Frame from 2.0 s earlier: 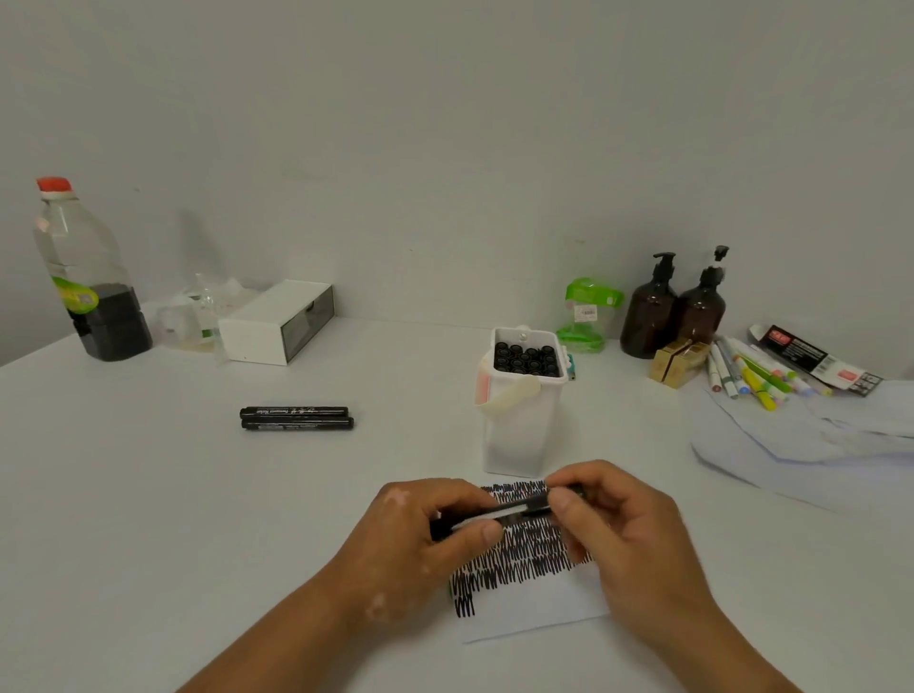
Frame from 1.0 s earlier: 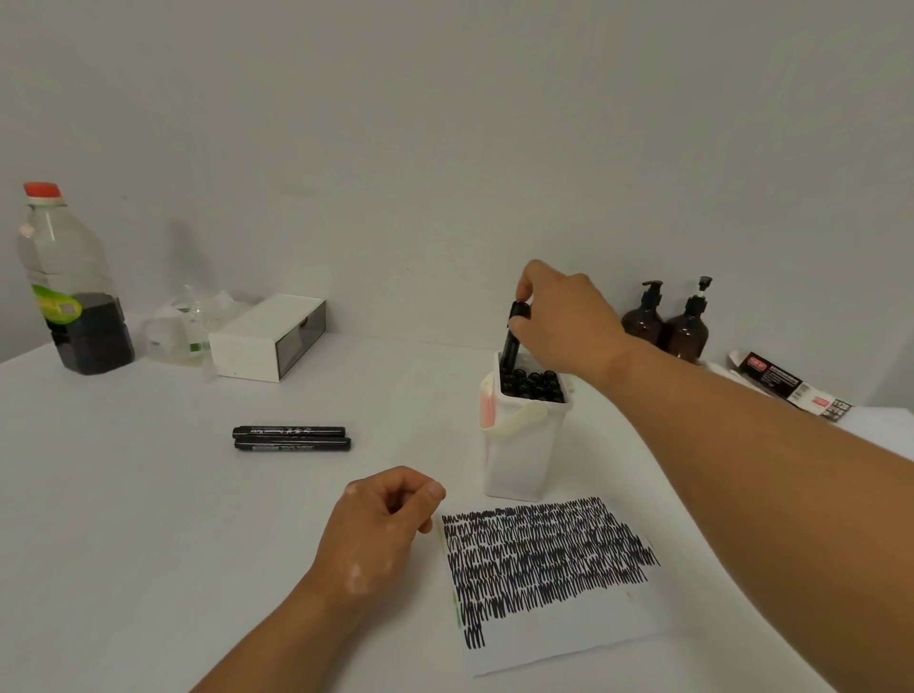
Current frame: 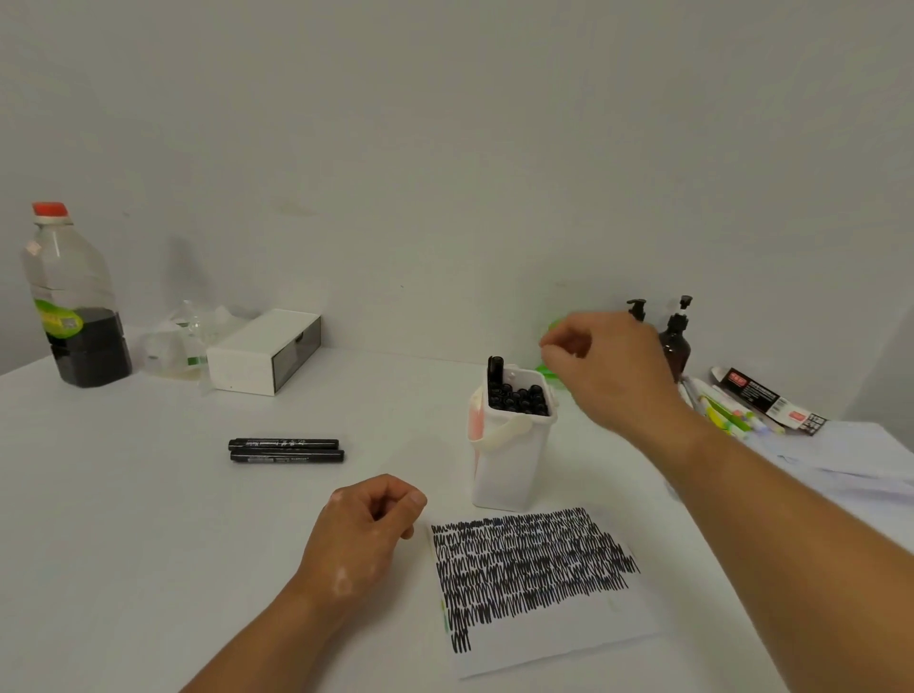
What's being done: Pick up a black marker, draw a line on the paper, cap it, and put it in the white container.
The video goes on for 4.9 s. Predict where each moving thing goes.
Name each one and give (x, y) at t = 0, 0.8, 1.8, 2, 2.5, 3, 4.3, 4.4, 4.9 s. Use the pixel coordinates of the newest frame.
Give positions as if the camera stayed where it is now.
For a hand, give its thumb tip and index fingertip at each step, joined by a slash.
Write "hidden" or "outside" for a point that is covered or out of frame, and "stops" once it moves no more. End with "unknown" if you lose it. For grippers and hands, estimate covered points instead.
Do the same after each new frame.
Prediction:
black marker: (287, 457) (306, 456) (436, 502) (488, 512) (510, 529) (536, 546) (536, 591) (536, 590) (540, 579)
left hand: (421, 492)/(424, 508) (310, 455)/(318, 443) (432, 473)/(443, 485) (477, 484)/(493, 488) (460, 527)/(463, 504) (511, 561)/(513, 562) (474, 605)/(469, 559) stops
right hand: (548, 348)/(539, 353) (518, 557)/(518, 558) (526, 556)/(528, 561) (517, 552)/(519, 558) (518, 559)/(522, 534) (516, 558)/(516, 546) (500, 616)/(491, 609) (500, 620)/(491, 612) (505, 601)/(497, 593)

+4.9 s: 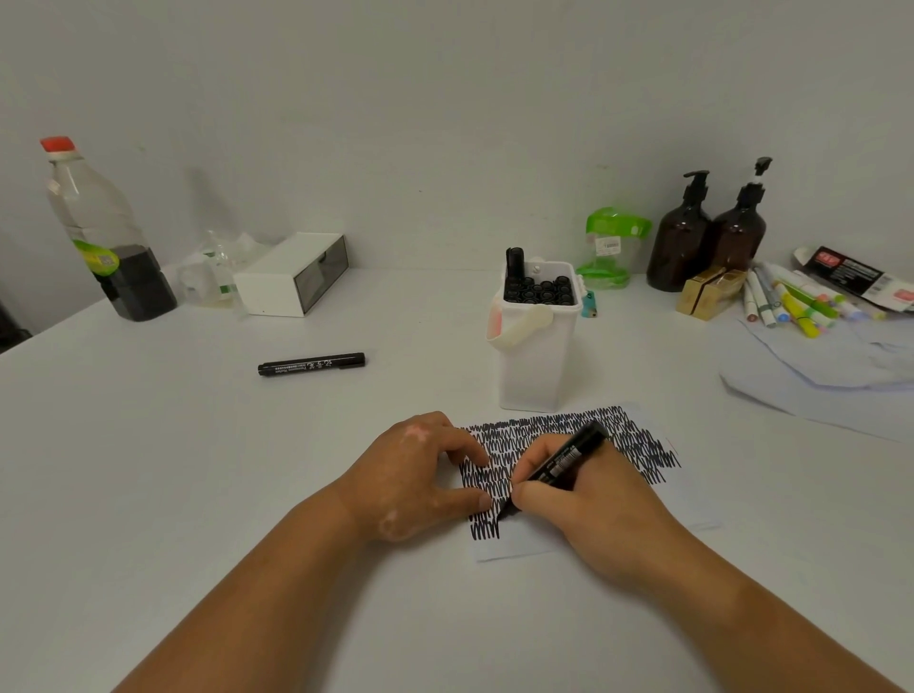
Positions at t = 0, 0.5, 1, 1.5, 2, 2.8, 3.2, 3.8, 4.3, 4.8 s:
black marker: (554, 470) (559, 471) (615, 419) (610, 410) (560, 423) (525, 441) (541, 430) (514, 413) (620, 254) (544, 237)
left hand: (495, 497)/(490, 458) (494, 499)/(490, 457) (437, 438)/(470, 396) (478, 424)/(486, 401) (493, 430)/(507, 419) (490, 430)/(472, 443) (517, 451)/(498, 427) (518, 433)/(522, 420) (464, 398)/(469, 396) (449, 397)/(455, 396)
right hand: (520, 492)/(514, 485) (524, 496)/(521, 493) (565, 436)/(582, 434) (599, 402)/(582, 400) (564, 422)/(550, 411) (530, 451)/(535, 438) (551, 442)/(559, 426) (531, 434)/(531, 418) (674, 207)/(684, 187) (546, 203)/(546, 191)

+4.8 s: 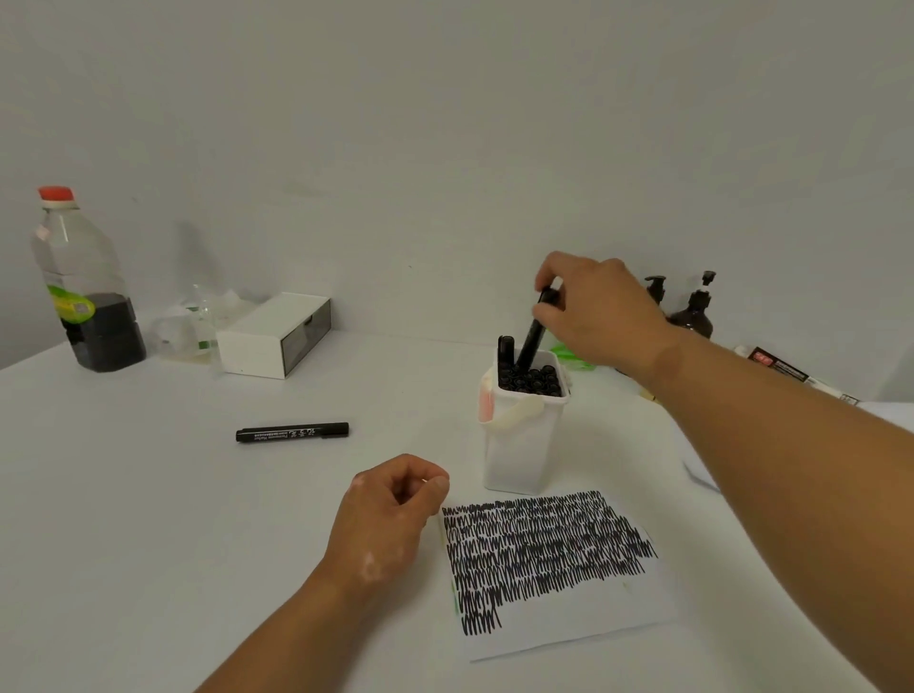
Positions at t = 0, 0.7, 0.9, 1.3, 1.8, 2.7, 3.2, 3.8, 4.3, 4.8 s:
black marker: (536, 332) (525, 346) (528, 344) (529, 345) (529, 365) hidden hidden hidden hidden hidden
black marker: (293, 433) (293, 433) (293, 433) (293, 433) (293, 433) (294, 432) (305, 441) (472, 467) (503, 505) (545, 520)
left hand: (443, 479)/(451, 481) (446, 481)/(454, 483) (447, 482)/(453, 484) (448, 482)/(454, 482) (447, 482)/(453, 485) (315, 435)/(329, 421) (294, 440)/(300, 440) (500, 498)/(501, 482) (485, 524)/(480, 498) (531, 533)/(521, 538)
right hand: (539, 303)/(539, 292) (519, 363)/(516, 319) (517, 358)/(519, 320) (531, 319)/(526, 307) (531, 339)/(528, 355) (550, 525)/(551, 534) (547, 529)/(553, 540) (526, 539)/(539, 511) (557, 511)/(562, 504) (532, 524)/(527, 527)

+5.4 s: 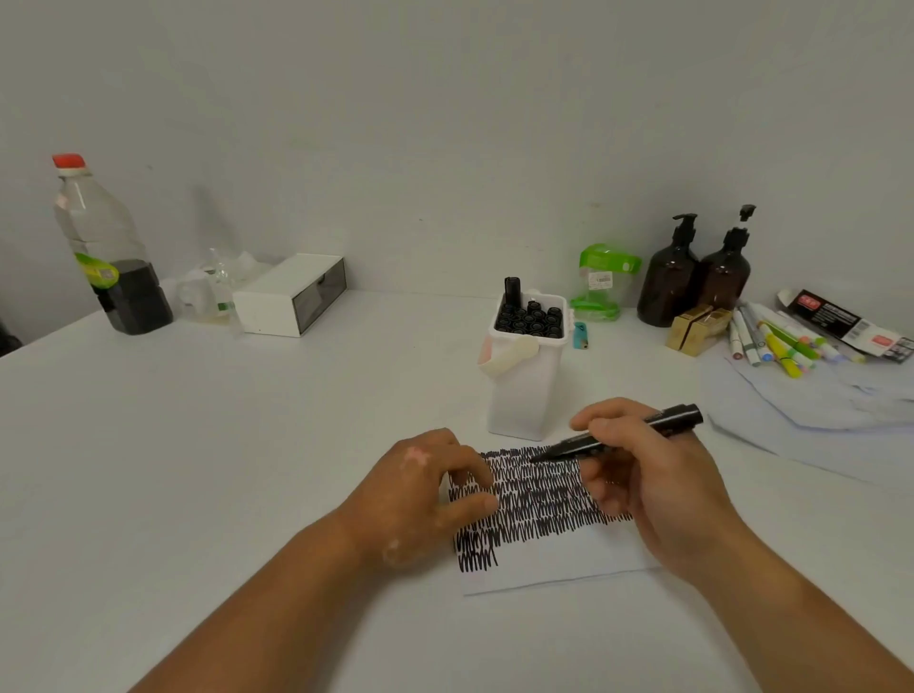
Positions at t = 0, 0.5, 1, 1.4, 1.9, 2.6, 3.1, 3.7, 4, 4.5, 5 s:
black marker: (618, 434) (567, 515) (557, 523) (563, 521) (574, 515) (644, 457) (582, 469) (563, 464) (563, 459) (569, 457) (513, 456)
left hand: (501, 492)/(496, 477) (504, 524)/(497, 492) (502, 526)/(494, 495) (502, 525)/(495, 495) (503, 526)/(495, 496) (494, 481)/(502, 453) (513, 485)/(521, 471) (510, 454)/(500, 466) (511, 453)/(504, 466) (524, 470)/(514, 466) (523, 438)/(524, 424)
right hand: (590, 432)/(576, 438) (523, 534)/(523, 525) (518, 540)/(517, 527) (521, 535)/(522, 522) (536, 538)/(533, 531) (616, 451)/(623, 458) (586, 479)/(579, 460) (561, 486)/(573, 475) (565, 490)/(572, 476) (570, 483)/(576, 470) (532, 485)/(533, 457)

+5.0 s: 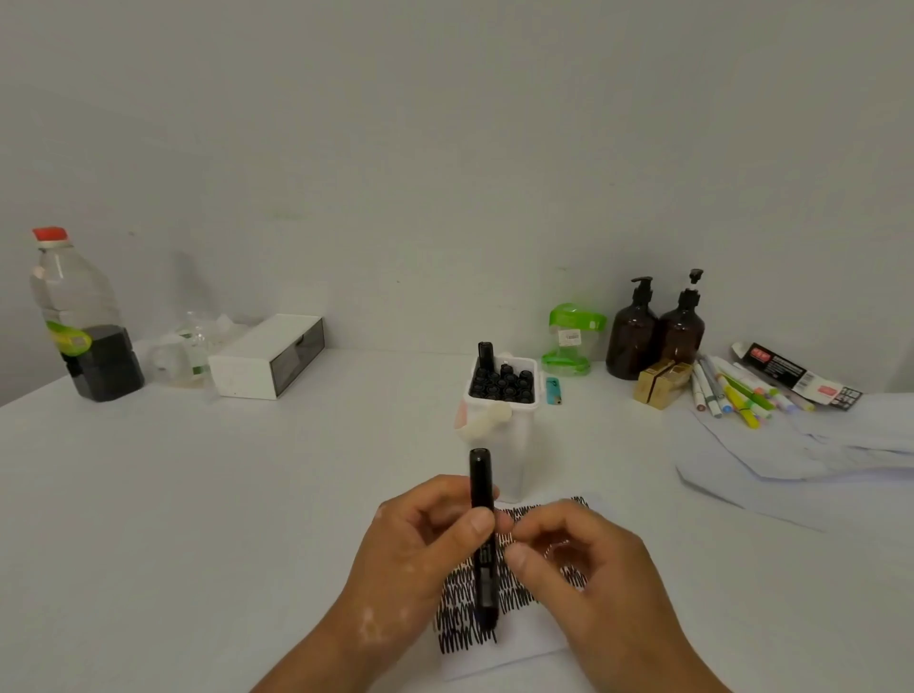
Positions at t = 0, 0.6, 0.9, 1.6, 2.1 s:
black marker: (484, 540) (566, 289) (543, 316) (521, 361) (516, 373)
left hand: (497, 512)/(498, 494) (456, 490)/(457, 472) (490, 404)/(457, 355) (538, 416)/(510, 368) (544, 425)/(511, 358)
right hand: (507, 560)/(508, 530) (580, 246)/(586, 237) (544, 283)/(547, 272) (515, 349)/(518, 344) (521, 355)/(537, 386)

